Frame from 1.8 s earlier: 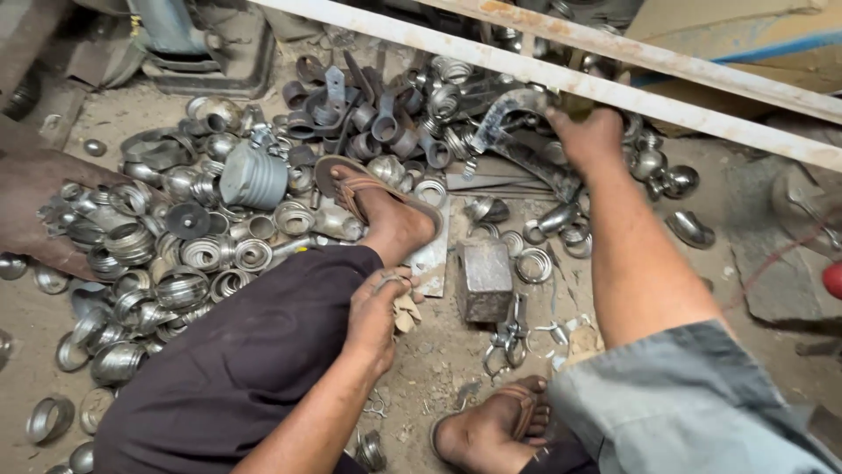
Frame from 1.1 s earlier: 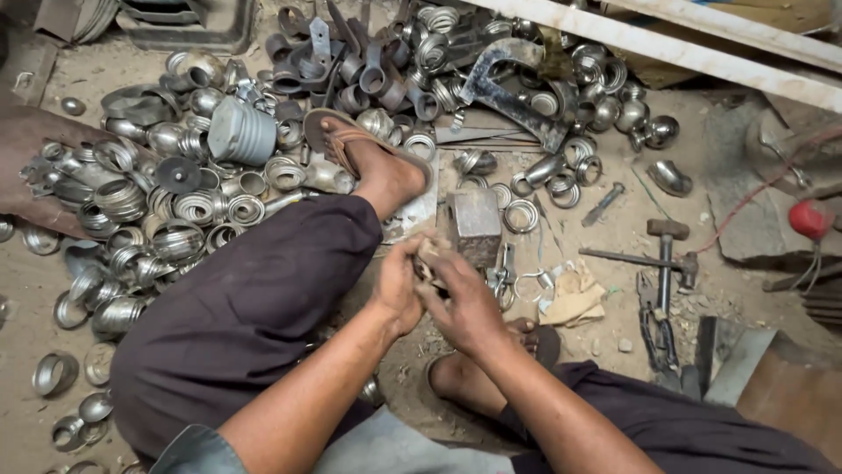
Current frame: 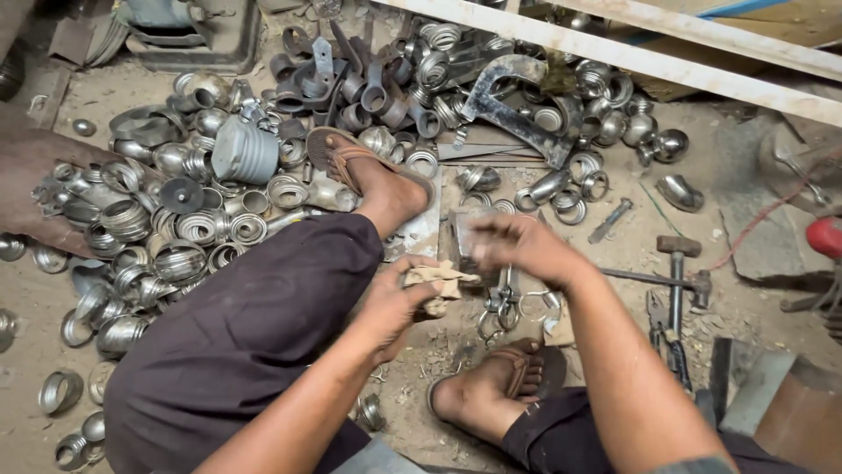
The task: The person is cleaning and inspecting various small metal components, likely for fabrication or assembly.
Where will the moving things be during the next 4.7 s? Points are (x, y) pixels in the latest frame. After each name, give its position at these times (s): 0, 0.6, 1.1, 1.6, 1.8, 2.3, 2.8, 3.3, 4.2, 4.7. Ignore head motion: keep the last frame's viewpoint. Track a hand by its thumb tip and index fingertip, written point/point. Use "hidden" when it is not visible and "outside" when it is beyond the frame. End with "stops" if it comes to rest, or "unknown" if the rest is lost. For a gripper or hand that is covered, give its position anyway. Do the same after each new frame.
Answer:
small beige rag: (439, 282) (309, 282) (319, 285) (318, 287) (318, 287) (319, 287) (323, 286) (322, 284) stops
ribbed steel collar: hidden (272, 285) (285, 288) (283, 288) (284, 289) (285, 288) (286, 287) (287, 285) stops
D-shaped steel plate: (521, 108) (521, 108) (496, 88) (504, 84) (498, 89) (510, 119) (508, 103) (506, 114) stops
ribbed steel ring: (570, 207) (570, 207) (570, 207) (570, 207) (570, 207) (570, 207) (570, 207) (570, 207) (553, 195) (546, 206)
left hand: (442, 285)/(438, 264) (307, 287)/(305, 269) (321, 291)/(320, 274) (322, 290)/(321, 273) (322, 292)/(322, 275) (322, 293)/(322, 275) (323, 292)/(324, 274) (325, 290)/(325, 273) stops
right hand: (482, 257)/(471, 226) (476, 196)/(467, 165) (502, 97)/(506, 103) (527, 99)/(528, 102) (537, 98)/(534, 106) (537, 137)/(536, 139) (487, 140)/(506, 139) (477, 160)/(505, 155) (538, 202)/(570, 200) (549, 217)/(558, 222)

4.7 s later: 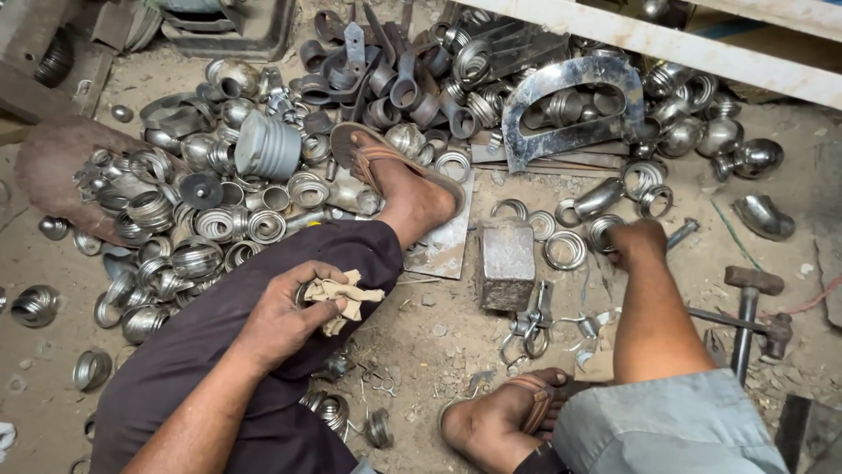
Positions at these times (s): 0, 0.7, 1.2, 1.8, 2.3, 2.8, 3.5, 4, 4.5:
D-shaped steel plate: (572, 108) (572, 108) (572, 108) (572, 108) (591, 90) (566, 79) (521, 41) (514, 46) (514, 46)
steel elbow pipe: (599, 199) (602, 190) (616, 211) (671, 200) (725, 190) stops
ribbed steel ring: (605, 234) (561, 88) (561, 88) (561, 88) (561, 88) (561, 88) hidden hidden hidden
small steel ball: hidden hidden hidden hidden hidden (597, 135) (597, 135) (595, 204) hidden
right hand: (611, 230)/(621, 236) (572, 196)/(616, 168) (600, 204)/(634, 200) (579, 152)/(579, 160) (540, 137)/(540, 136) (543, 113)/(540, 108) (499, 93)/(521, 75) (579, 204)/(606, 184) (562, 225)/(580, 214)

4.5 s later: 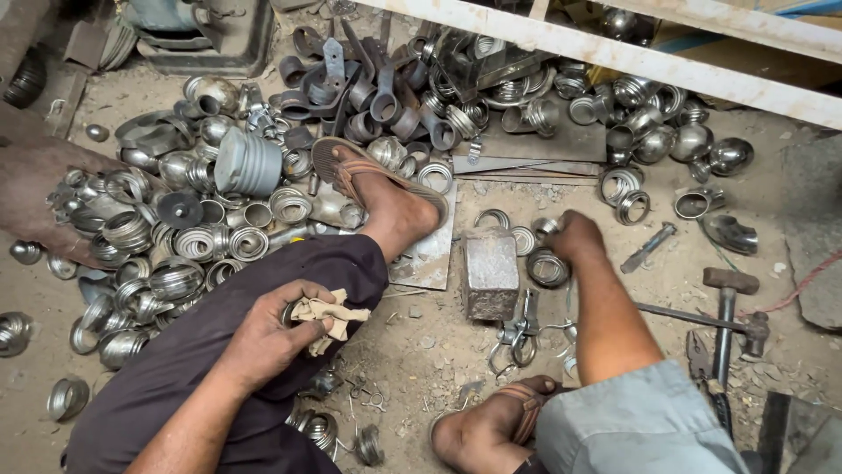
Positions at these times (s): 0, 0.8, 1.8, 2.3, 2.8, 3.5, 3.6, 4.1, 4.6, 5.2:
wide stepped steel ring: (547, 267) (547, 267) (547, 267) (535, 247) (550, 233) (507, 271) stops
small stepped steel ring: (522, 241) (522, 241) (536, 231) (542, 228) (552, 228) (506, 268) (506, 268) (506, 268) hidden hidden
small ribbed steel collar: (545, 229) hidden (578, 123) stops
stepped steel ring: (492, 221) (492, 221) (492, 221) (492, 221) (492, 221) (492, 221) (492, 221) (517, 210) (501, 269) (510, 268)
right hand: (544, 238)/(561, 226) (520, 254)/(539, 236) (557, 267)/(560, 257) (554, 236)/(558, 224) (560, 233)/(565, 226) (511, 216)/(521, 202) (504, 220)/(506, 193) (527, 210)/(530, 200) (504, 267)/(512, 253) (586, 200)/(630, 176)

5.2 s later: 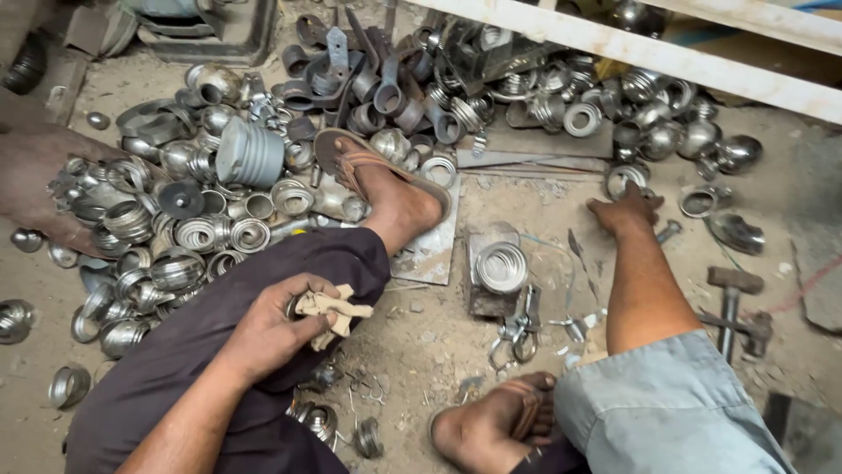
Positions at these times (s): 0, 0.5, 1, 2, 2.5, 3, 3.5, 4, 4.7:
small beige rag: (333, 312) (339, 309) (340, 316) (461, 372) (535, 408) (514, 393) (517, 392) (507, 395) (479, 391)
ribbed steel collar: (296, 307) (302, 305) (303, 311) (425, 363) (471, 383) (484, 399) (467, 362) (466, 362) (463, 373)
shiny steel collar: (641, 201) (647, 187) (574, 119) hidden hidden hidden hidden hidden hidden
wide ribbed steel collar: (626, 179) (639, 176) (552, 116) hidden hidden hidden hidden hidden hidden
left hand: (333, 318)/(337, 300) (339, 315)/(341, 298) (341, 320)/(344, 302) (450, 385)/(461, 338) (470, 395)/(475, 356) (481, 424)/(492, 341) (473, 377)/(481, 336) (445, 342)/(460, 342) (462, 353)/(483, 355)
right hand: (587, 201)/(633, 178) (645, 189)/(648, 188) (555, 138)/(593, 93) (445, 433)/(467, 328) (524, 420)/(538, 381) (505, 406)/(497, 376) (505, 402)/(513, 376) (504, 405)/(509, 391) (486, 418)/(465, 388)

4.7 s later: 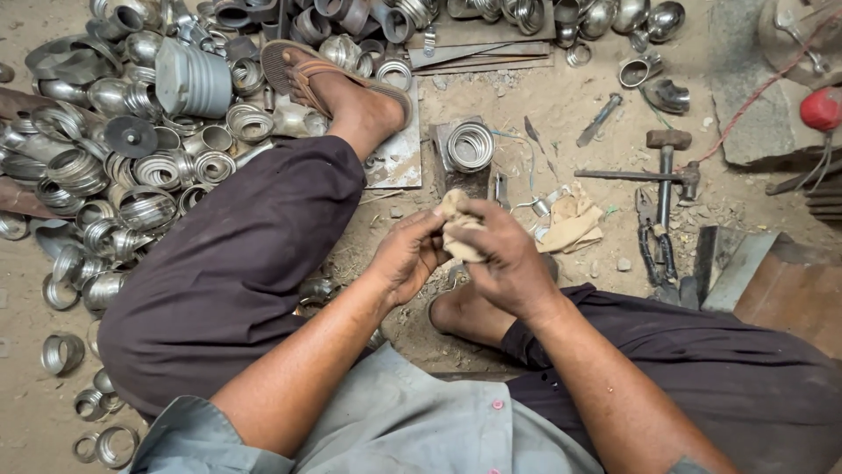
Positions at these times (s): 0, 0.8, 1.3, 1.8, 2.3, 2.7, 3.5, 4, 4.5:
small beige rag: (460, 226) (501, 224) (510, 211) (483, 227) (504, 216) (499, 217) (497, 226) (491, 234) (487, 233)
ribbed steel collar: (443, 230) (474, 231) (474, 222) (462, 215) (479, 223) (483, 236) (486, 240) (481, 233) (477, 224)
left hand: (439, 210)/(458, 213) (452, 219)/(476, 226) (444, 209)/(470, 209) (464, 224)/(462, 203) (455, 208)/(468, 207) (455, 208)/(478, 201) (475, 227)/(488, 207) (478, 241)/(484, 203) (466, 216)/(463, 216)
right hand: (470, 250)/(448, 224) (495, 227)/(495, 214) (498, 212)/(485, 207) (469, 240)/(465, 222) (496, 237)/(497, 213) (507, 229)/(510, 207) (493, 233)/(495, 219) (492, 244)/(492, 230) (470, 241)/(481, 215)

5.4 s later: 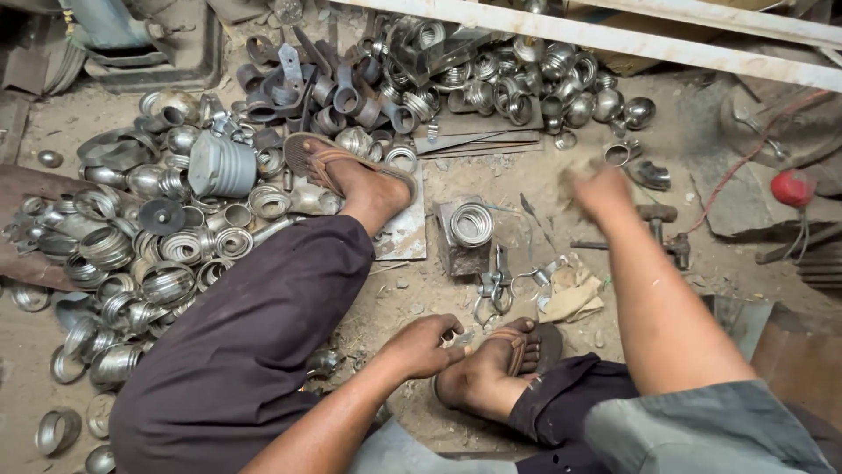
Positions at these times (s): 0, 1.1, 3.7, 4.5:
small beige rag: (571, 188) (582, 297) (547, 217) (476, 200)
left hand: (463, 353)/(458, 330) (451, 473)/(442, 453) unknown
right hand: (561, 175)/(590, 163) (565, 311)/(568, 291) (534, 219)/(550, 209) (465, 211)/(477, 200)

